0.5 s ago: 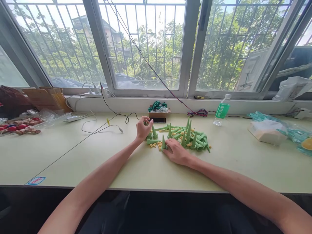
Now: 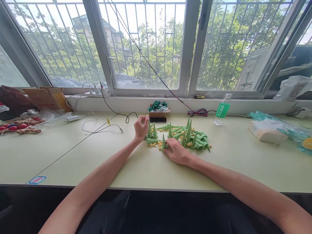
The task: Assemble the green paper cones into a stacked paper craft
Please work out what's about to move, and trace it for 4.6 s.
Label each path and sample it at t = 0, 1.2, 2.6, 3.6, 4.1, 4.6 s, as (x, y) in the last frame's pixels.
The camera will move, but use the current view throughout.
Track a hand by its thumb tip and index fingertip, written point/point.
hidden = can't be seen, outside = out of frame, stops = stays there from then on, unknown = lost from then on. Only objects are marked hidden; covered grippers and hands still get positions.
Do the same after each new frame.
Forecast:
green paper cone: (170, 131) (170, 131) (170, 131) (168, 119) (163, 127) (162, 125)
left hand: (148, 116)/(148, 121) (167, 126)/(172, 124) (166, 136)/(167, 133) (170, 120)/(165, 121) (163, 127)/(163, 126) (170, 123)/(169, 123)

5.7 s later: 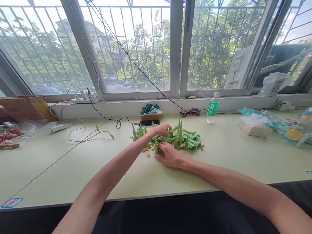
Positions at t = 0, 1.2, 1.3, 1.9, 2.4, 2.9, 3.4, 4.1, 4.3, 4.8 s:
green paper cone: (156, 148) (159, 143) (159, 144) hidden hidden hidden hidden hidden hidden (148, 142)
left hand: (172, 132)/(170, 134) (156, 133)/(158, 140) (162, 139)/(159, 141) (149, 128)/(146, 134) (152, 132)/(148, 137) (150, 136)/(144, 142) (147, 132)/(145, 137) (150, 134)/(146, 140) (149, 134)/(146, 140) (148, 131)/(143, 138)
right hand: (157, 155)/(160, 154) (158, 151)/(162, 152) (157, 151)/(161, 152) (151, 162)/(148, 158) (151, 164)/(149, 165) (157, 153)/(156, 157) (150, 158)/(143, 157) (150, 158)/(146, 161) (149, 160)/(147, 161) (149, 157)/(149, 160)

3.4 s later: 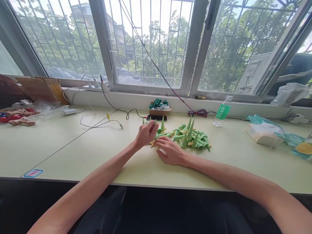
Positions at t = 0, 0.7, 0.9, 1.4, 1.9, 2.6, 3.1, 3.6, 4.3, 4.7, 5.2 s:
left hand: (158, 126)/(155, 130) (160, 128)/(156, 133) (159, 127)/(155, 133) (159, 125)/(153, 130) (158, 123)/(157, 129) (158, 123)/(159, 128) (159, 125)/(160, 129) (160, 125)/(161, 130) (160, 126)/(161, 130) (161, 128)/(162, 132) (162, 129)/(161, 134)
right hand: (158, 151)/(151, 148) (157, 151)/(154, 153) (156, 152)/(154, 153) (157, 149)/(156, 152) (162, 142)/(157, 141) (160, 144)/(157, 146) (164, 139)/(160, 140) (161, 143)/(159, 143) (164, 139)/(161, 139) stops

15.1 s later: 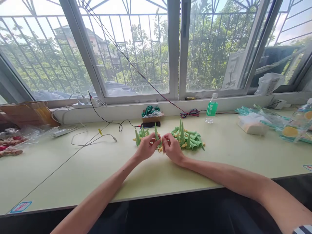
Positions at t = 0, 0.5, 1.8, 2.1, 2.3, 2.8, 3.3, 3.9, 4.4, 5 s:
left hand: (161, 140)/(161, 140) (160, 138)/(158, 138) (159, 143)/(159, 143) (159, 143)/(159, 142) (159, 144)/(159, 143) (159, 145)/(159, 143) (159, 145)/(157, 145) stops
right hand: (163, 138)/(163, 141) (159, 141)/(159, 140) (160, 139)/(163, 146) (160, 139)/(162, 146) (159, 139)/(162, 146) (159, 140)/(162, 147) (159, 140)/(161, 147) stops

